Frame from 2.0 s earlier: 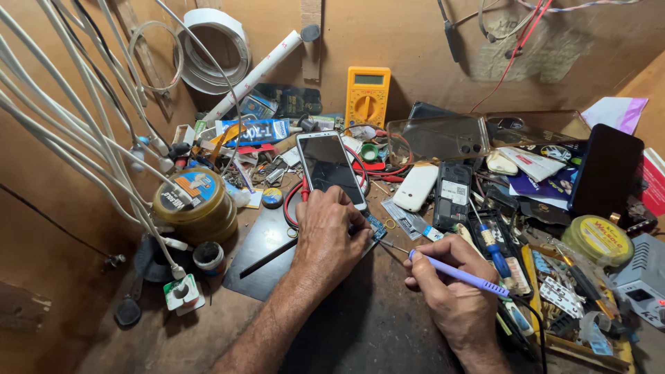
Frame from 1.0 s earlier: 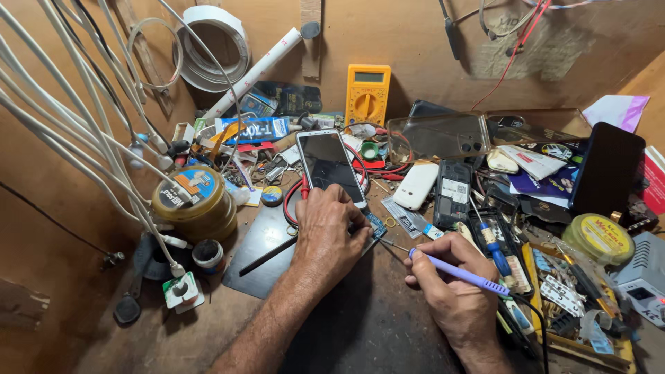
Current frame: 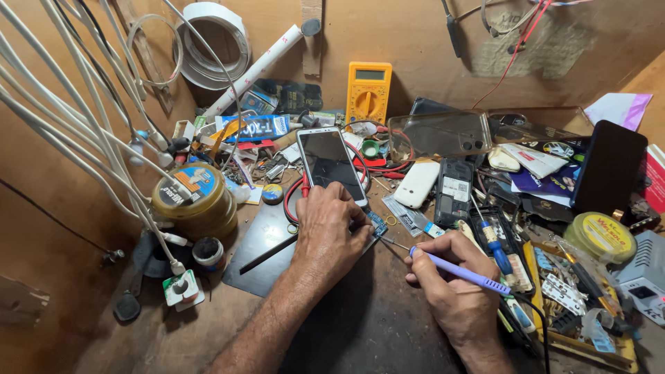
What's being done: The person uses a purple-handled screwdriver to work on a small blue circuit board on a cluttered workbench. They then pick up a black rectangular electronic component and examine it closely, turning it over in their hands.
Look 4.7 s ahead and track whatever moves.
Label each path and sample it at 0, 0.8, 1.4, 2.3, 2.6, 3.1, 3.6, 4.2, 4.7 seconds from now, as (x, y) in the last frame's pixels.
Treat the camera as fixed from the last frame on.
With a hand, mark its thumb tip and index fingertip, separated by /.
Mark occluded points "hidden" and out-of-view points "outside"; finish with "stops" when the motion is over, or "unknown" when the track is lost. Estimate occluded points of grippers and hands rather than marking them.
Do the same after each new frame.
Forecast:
small blue circuit board: (372, 237) (372, 234) (373, 235) (364, 251) (373, 250) stops
left hand: (371, 230)/(366, 225) (372, 228)/(365, 224) (371, 225)/(365, 222) (379, 274)/(343, 232) (370, 234)/(359, 227) (372, 226)/(363, 225) stops
right hand: (417, 251)/(417, 252) (428, 245)/(429, 243) (431, 244)/(433, 241) (431, 242)/(433, 240) (430, 241)/(430, 239) (414, 243)/(419, 230) (416, 244)/(413, 240) stops

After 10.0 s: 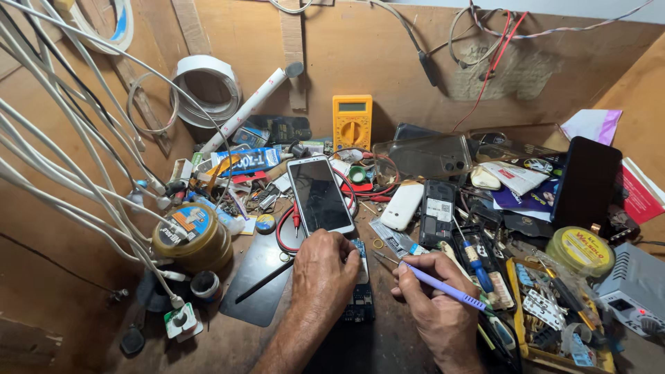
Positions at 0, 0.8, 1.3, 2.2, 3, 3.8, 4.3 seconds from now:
purple-handled soldering iron: (432, 282) (432, 281) (437, 282) outside outside outside outside
left hand: (355, 252)/(347, 256) (355, 252)/(347, 255) (345, 246)/(340, 247) outside (641, 322)/(622, 281) (317, 258)/(322, 252) (313, 269)/(313, 260)
right hand: (402, 270)/(404, 262) (401, 268)/(404, 261) (406, 265)/(409, 261) outside outside (363, 299)/(391, 285) (347, 296)/(383, 278)

